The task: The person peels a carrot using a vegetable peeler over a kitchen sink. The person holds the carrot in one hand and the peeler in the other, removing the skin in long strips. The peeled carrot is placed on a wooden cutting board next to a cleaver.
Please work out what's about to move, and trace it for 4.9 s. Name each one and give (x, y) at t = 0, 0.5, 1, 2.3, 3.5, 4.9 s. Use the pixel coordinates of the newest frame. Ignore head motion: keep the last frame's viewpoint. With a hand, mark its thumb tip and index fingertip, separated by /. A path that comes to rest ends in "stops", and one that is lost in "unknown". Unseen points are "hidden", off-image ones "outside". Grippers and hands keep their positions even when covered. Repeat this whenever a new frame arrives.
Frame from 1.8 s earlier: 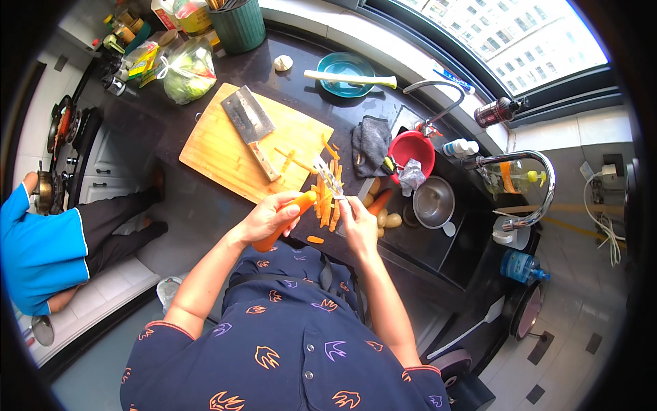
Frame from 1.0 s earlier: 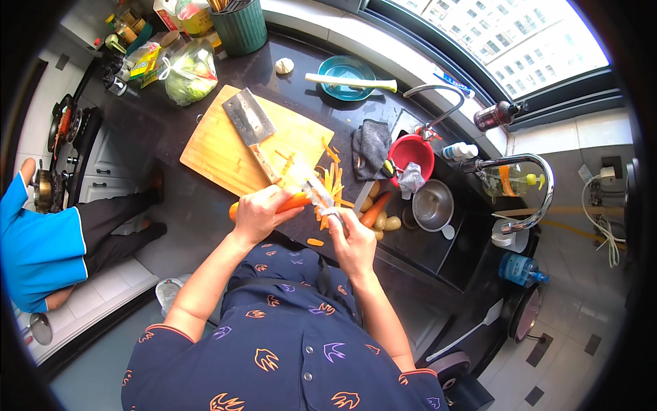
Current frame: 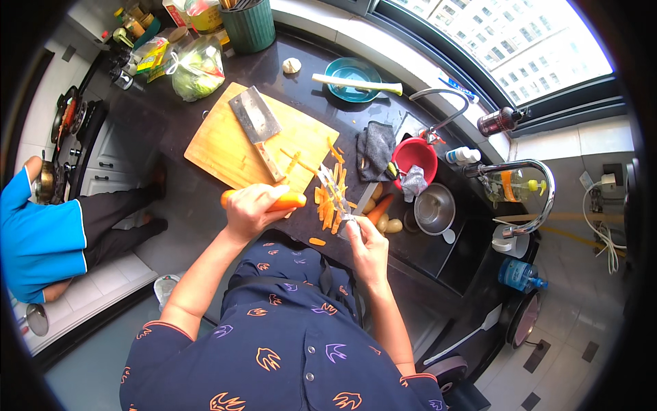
orange carrot: (264, 200) (278, 221) (275, 233) (268, 236) (351, 223) (365, 231)
metal vegetable peeler: (337, 195) (333, 190) (329, 188) (337, 189) (370, 223) (385, 228)
strip of carrot peel: (298, 161) (298, 161) (298, 161) (298, 161) (302, 166) (332, 174)
left hand: (291, 206)/(287, 184) (281, 176)/(307, 196) (286, 193)/(301, 215) (287, 188)/(299, 209) (311, 152)/(301, 149) (321, 160)/(322, 147)
right hand: (348, 225)/(348, 220) (339, 214)/(339, 208) (335, 206)/(341, 202) (343, 205)/(345, 206) (345, 242)/(360, 237) (357, 250)/(367, 244)

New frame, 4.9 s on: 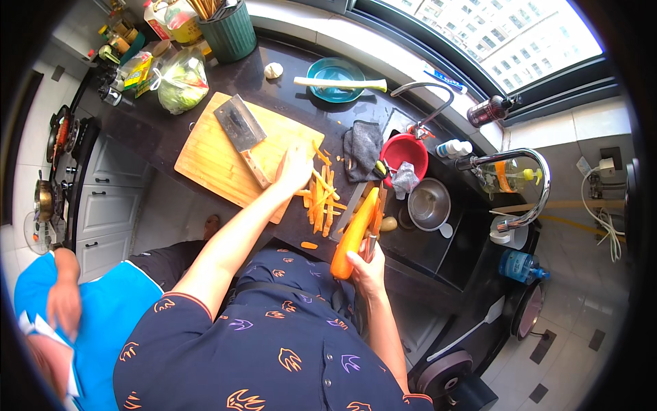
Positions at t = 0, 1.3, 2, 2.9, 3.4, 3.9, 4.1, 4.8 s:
orange carrot: (354, 233) (353, 228) (372, 232) (387, 216) (374, 221) (224, 145) (208, 147) (210, 147)
metal vegetable peeler: (374, 228) (373, 222) (397, 207) (404, 194) (391, 214) (388, 207) (390, 209) (408, 222)
left hand: (308, 163)/(308, 150) (325, 176)/(322, 159) (364, 210)/(364, 208) (333, 216)/(335, 177) (373, 231)/(368, 223) (245, 153)/(233, 155) (221, 151)/(206, 158) (230, 157)/(216, 150)
right hand: (346, 253)/(357, 245) (345, 247)/(359, 245) (381, 251)/(363, 233) (400, 215)/(379, 214) (368, 240)/(380, 238) (370, 234)/(373, 224) (372, 236)/(375, 229) (394, 246)/(394, 241)

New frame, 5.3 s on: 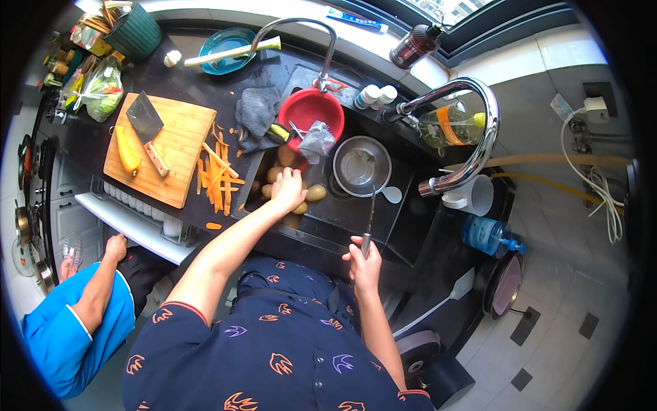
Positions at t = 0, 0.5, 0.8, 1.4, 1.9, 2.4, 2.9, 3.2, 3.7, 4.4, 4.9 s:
orange carrot: (284, 187) (291, 188) (307, 201) (247, 179) (200, 178) (188, 207) (183, 191) (173, 188) (184, 182) (179, 182) (187, 182)
metal vegetable peeler: (370, 219) (379, 224) (358, 216) (240, 213) (191, 210) (223, 158) (195, 173) (218, 167) (167, 209) (201, 172) (183, 184)
left hand: (303, 191)/(297, 175) (294, 193)/(287, 192) (290, 203)/(310, 209) (223, 184)/(246, 186) (176, 187)/(199, 180) (164, 207)/(183, 208) (161, 195)/(183, 195) (154, 195)/(175, 196) (161, 184)/(183, 188) (157, 181)/(177, 181) (165, 183)/(183, 182)
right hand: (352, 245)/(352, 239) (364, 247)/(364, 242) (352, 238)/(345, 233) (258, 230)/(264, 221) (205, 224)/(222, 220) (233, 171)/(245, 179) (183, 196)/(197, 186) (205, 184)/(215, 178) (179, 224)/(193, 221) (198, 189)/(202, 188) (193, 198)/(208, 197)

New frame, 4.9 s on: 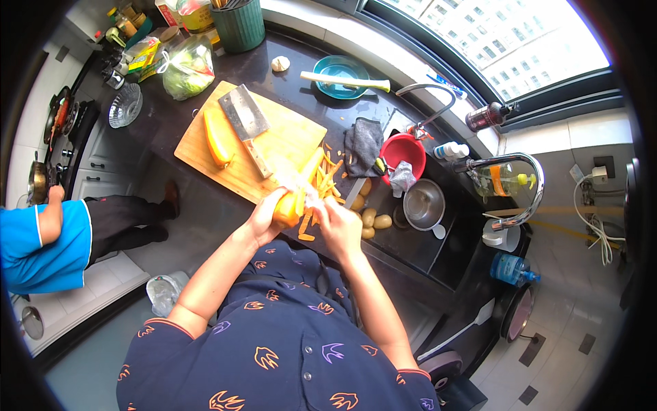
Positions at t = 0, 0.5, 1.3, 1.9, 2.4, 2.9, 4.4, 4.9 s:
metal vegetable peeler: (302, 190) (321, 185) (358, 169) (287, 205) (351, 171) (286, 207) (352, 165) (297, 191)
left hand: (284, 184)/(301, 188) (276, 178)/(297, 186) (282, 193)/(305, 201) (280, 178)/(299, 187) (279, 183)/(299, 192) (282, 178)/(302, 188) stops
right hand: (315, 205)/(325, 208) (330, 203)/(332, 208) (359, 183)/(362, 191) (302, 220)/(314, 222) (356, 191)/(357, 199) (301, 225)/(313, 226) (356, 183)/(359, 191) (312, 204)/(323, 207)

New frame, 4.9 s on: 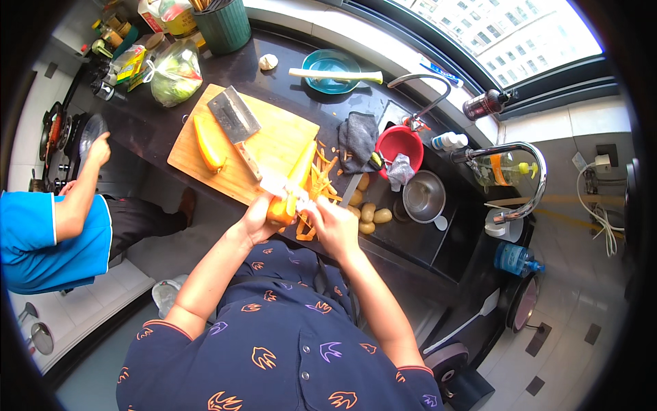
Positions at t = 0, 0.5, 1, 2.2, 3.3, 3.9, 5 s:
orange carrot: (294, 183) (280, 185) (291, 179) (288, 197) (276, 197) (289, 196) (278, 198)
metal vegetable peeler: (291, 193) (329, 168) (280, 203) (358, 154) (351, 163) (342, 162) (338, 169)
left hand: (278, 182)/(297, 188) (264, 179)/(289, 184) (274, 182)/(295, 189) (276, 189)/(297, 203) (266, 188)/(284, 188) (280, 198)/(295, 186) (277, 220)/(273, 188)
right hand: (307, 206)/(318, 208) (338, 188)/(343, 194) (299, 217)/(313, 219) (361, 170)/(366, 179) (355, 180)/(360, 187) (337, 183)/(346, 182) (346, 184)/(349, 191)

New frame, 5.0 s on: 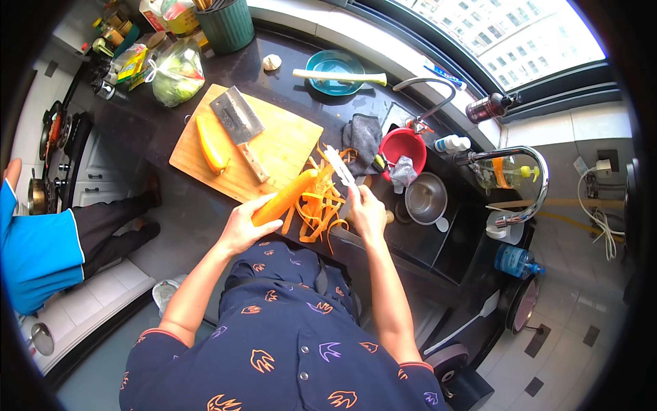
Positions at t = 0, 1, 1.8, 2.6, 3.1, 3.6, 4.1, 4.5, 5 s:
orange carrot: (282, 200) (277, 193) (270, 196) (264, 204) (267, 202) (278, 220) (272, 221) (268, 222) (266, 223)
metal vegetable peeler: (342, 172) (327, 170) (332, 181) (325, 195) (337, 180) (333, 181) (326, 187) (325, 182) (328, 178)
left hand: (282, 222)/(277, 191) (262, 210)/(270, 183) (249, 202)/(264, 189) (244, 204)/(261, 194) (270, 217)/(272, 187) (277, 235)/(286, 207) (271, 236)/(277, 207) (260, 217)/(285, 210) (260, 219)/(283, 204)
right hand: (350, 187)/(353, 193) (338, 192)/(345, 196) (341, 207)/(348, 202) (338, 218)/(347, 214) (347, 208)/(351, 202) (344, 202)/(350, 198) (340, 206)/(344, 204) (334, 207)/(333, 201) (341, 204)/(340, 199)

